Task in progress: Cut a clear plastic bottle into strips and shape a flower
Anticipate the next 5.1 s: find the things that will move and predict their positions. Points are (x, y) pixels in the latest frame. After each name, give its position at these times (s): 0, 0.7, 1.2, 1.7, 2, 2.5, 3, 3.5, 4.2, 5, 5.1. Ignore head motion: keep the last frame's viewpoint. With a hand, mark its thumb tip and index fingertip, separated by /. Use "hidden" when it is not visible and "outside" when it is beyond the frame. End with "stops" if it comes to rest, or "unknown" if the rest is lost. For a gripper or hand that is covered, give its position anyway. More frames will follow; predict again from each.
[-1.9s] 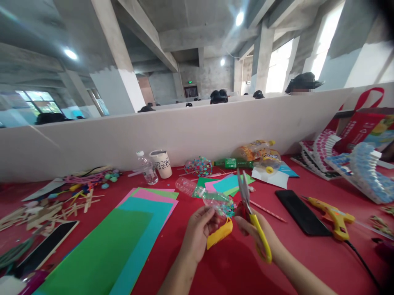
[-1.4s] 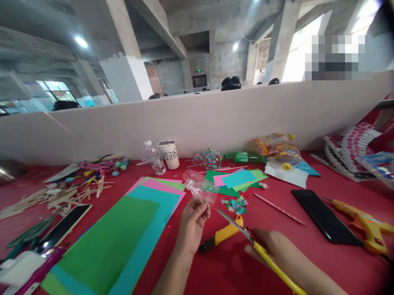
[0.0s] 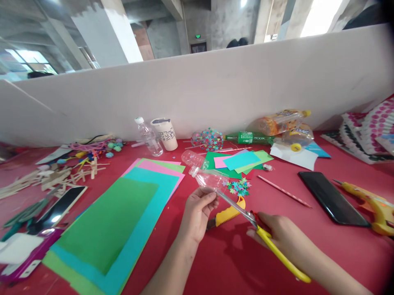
cut clear plastic bottle top: (210, 181) (211, 180) (210, 181) (213, 183) (213, 184) (218, 185) (218, 185) (221, 186) (224, 188) stops
left hand: (216, 195)/(212, 193) (216, 195)/(213, 193) (216, 195)/(214, 194) (220, 199)/(219, 197) (220, 199)/(218, 198) (217, 194)/(221, 199) (217, 195)/(222, 200) (223, 199)/(226, 203) (227, 200)/(230, 205) (231, 204)/(233, 207) (231, 204)/(233, 207)

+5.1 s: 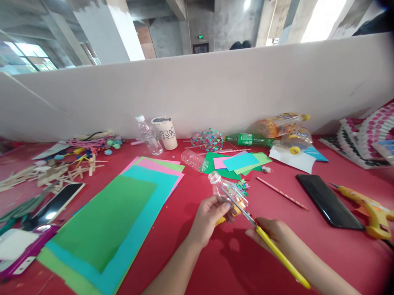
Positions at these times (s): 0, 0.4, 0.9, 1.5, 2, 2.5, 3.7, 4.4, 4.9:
cut clear plastic bottle top: (225, 191) (224, 190) (205, 178) (209, 179) (209, 180) (208, 181) (213, 183) (212, 183) (215, 184)
left hand: (230, 204)/(232, 208) (231, 206)/(231, 207) (213, 194)/(212, 193) (215, 196)/(213, 193) (215, 197)/(213, 195) (214, 195)/(213, 195) (216, 195)/(218, 198) (217, 195)/(217, 198) (218, 197)/(220, 200)

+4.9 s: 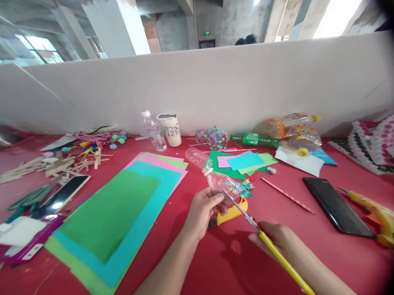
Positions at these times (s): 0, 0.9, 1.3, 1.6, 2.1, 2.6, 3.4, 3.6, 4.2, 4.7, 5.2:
cut clear plastic bottle top: (220, 183) (229, 188) (228, 188) (231, 191) (230, 191) (229, 189) (211, 177) (211, 178) (207, 173) (211, 176) (212, 177)
left hand: (223, 196)/(225, 199) (232, 202)/(232, 205) (233, 202)/(233, 205) (237, 206)/(237, 209) (237, 206)/(236, 208) (237, 204)/(235, 206) (220, 191)/(219, 192) (221, 191)/(219, 193) (214, 189)/(211, 188) (219, 191)/(216, 191) (219, 191)/(217, 192)

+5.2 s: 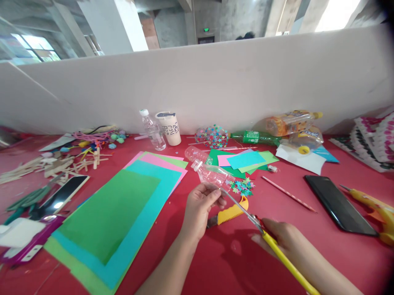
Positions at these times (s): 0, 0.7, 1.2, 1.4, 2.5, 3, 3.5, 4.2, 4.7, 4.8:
cut clear plastic bottle top: (212, 176) (217, 179) (217, 180) (218, 180) (225, 182) (227, 185) (232, 188) (232, 189) stops
left hand: (220, 191)/(218, 191) (225, 196)/(226, 197) (224, 195)/(225, 197) (221, 191)/(224, 196) (227, 196)/(230, 199) (231, 199)/(234, 203) (235, 203)/(238, 207) (239, 206)/(241, 210) (240, 207)/(243, 212) (240, 207)/(243, 213)
right hand: (250, 236)/(268, 243) (251, 236)/(267, 243) (250, 234)/(267, 242) (251, 235)/(269, 243) (250, 233)/(269, 244) (249, 232)/(267, 244) (249, 233)/(267, 244) (250, 230)/(266, 243) (252, 231)/(271, 248) (257, 233)/(273, 254)

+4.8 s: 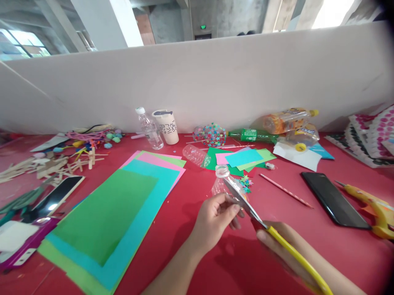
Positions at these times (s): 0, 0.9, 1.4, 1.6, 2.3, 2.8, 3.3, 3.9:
yellow-handled scissors: (268, 229) (279, 238) (269, 234) (266, 233) (265, 234) (268, 238) (266, 235) (265, 235)
cut clear plastic bottle top: (227, 186) (229, 184) (206, 173) (207, 173) (210, 175) (215, 175) (225, 176) (221, 177)
left hand: (239, 205)/(241, 211) (239, 211)/(240, 213) (217, 188)/(216, 181) (217, 187)/(214, 187) (219, 188)/(216, 191) (220, 191)/(219, 193) (222, 191)/(224, 197) (221, 189)/(221, 197)
right hand: (255, 230)/(271, 250) (268, 240)/(273, 259) (259, 241)/(267, 253) (256, 239)/(265, 251) (252, 241)/(265, 250) (251, 241)/(269, 254) (252, 239)/(264, 250) (247, 237)/(267, 249)

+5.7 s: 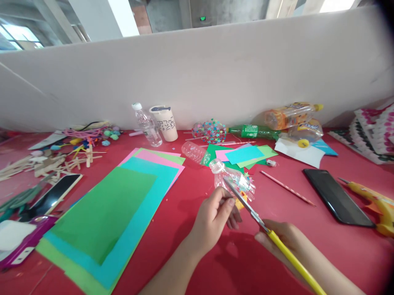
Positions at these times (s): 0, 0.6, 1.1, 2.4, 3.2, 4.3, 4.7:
yellow-handled scissors: (268, 232) (269, 230) (266, 225) (264, 234) (263, 232) stops
cut clear plastic bottle top: (230, 181) (231, 182) (231, 181) (209, 172) (207, 170) (216, 175) (222, 179)
left hand: (232, 199)/(232, 207) (235, 202)/(236, 209) (235, 202)/(236, 207) (217, 186)/(213, 188) (222, 190)/(216, 183) (218, 186)/(215, 188) (221, 189)/(219, 194)

